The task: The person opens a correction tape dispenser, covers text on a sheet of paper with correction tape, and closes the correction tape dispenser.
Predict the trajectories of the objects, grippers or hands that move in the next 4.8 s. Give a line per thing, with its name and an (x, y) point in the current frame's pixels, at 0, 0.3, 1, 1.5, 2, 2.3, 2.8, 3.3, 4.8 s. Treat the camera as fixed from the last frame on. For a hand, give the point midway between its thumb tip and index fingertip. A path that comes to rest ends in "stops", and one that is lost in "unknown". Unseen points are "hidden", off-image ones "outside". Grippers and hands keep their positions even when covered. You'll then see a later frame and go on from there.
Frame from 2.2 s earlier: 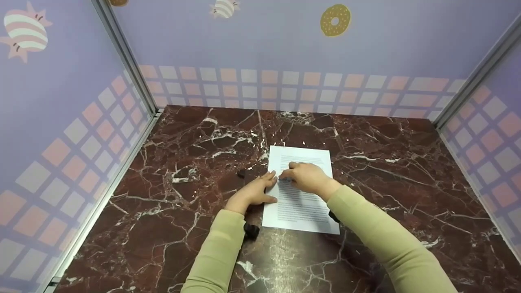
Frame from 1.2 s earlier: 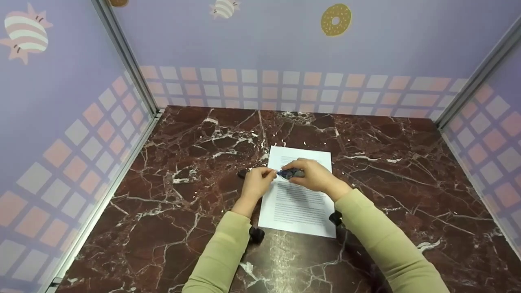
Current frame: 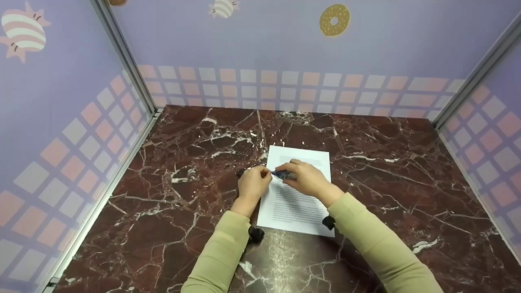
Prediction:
left hand: (267, 170) (265, 170) (268, 165) (268, 166) (269, 166) (267, 167) (265, 168) (264, 168) (272, 182)

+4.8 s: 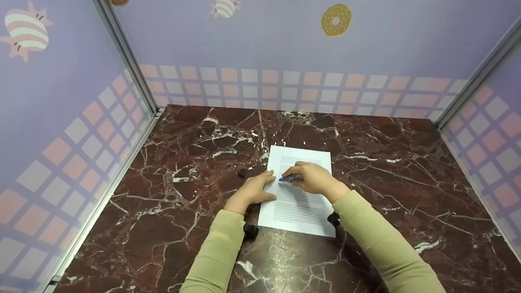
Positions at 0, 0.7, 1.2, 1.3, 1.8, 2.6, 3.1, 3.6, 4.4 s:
right hand: (285, 176) (283, 177) (282, 177) (282, 178) (284, 178) (287, 178) (290, 178) (292, 178) (296, 180)

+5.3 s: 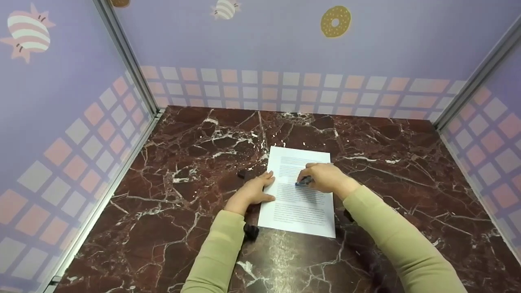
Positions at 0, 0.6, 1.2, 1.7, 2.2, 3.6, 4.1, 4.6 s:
blue correction tape dispenser: (305, 181) (309, 181) (315, 181) (319, 181) (323, 182) (331, 184) stops
right hand: (302, 181) (306, 180) (311, 181) (315, 182) (319, 182) (329, 183) stops

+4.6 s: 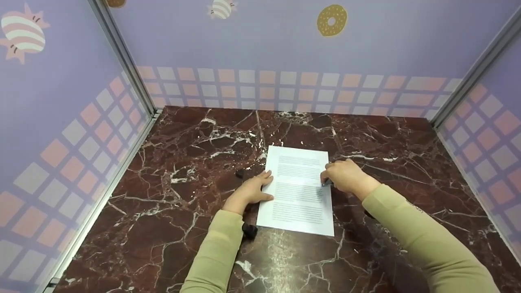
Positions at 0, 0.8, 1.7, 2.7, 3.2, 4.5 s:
blue correction tape dispenser: (327, 181) (325, 183) (332, 174) (334, 170) (330, 172) (315, 180)
left hand: (270, 183) (271, 183) (270, 183) (271, 183) (271, 182) (241, 170)
right hand: (327, 179) (323, 182) (329, 172) (326, 164) (323, 164) (308, 171)

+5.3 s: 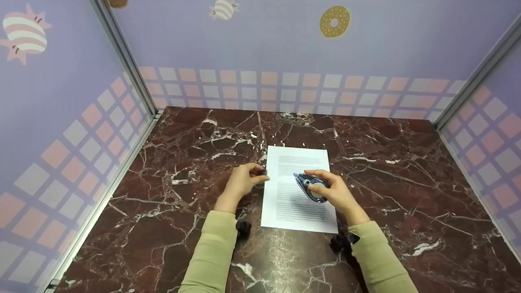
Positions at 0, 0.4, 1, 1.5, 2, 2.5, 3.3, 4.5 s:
blue correction tape dispenser: (311, 186) (309, 188) (308, 191) (309, 192) (309, 193) (309, 193) (308, 185) (358, 178)
small dark dispenser cap: (262, 173) (281, 179) (287, 183) (288, 184) (290, 186) (292, 185) (292, 181) (346, 176)
left hand: (264, 171) (283, 178) (290, 184) (290, 183) (292, 185) (295, 185) (295, 180) (249, 154)
right hand: (304, 177) (301, 178) (299, 183) (300, 183) (300, 185) (303, 185) (299, 183) (353, 174)

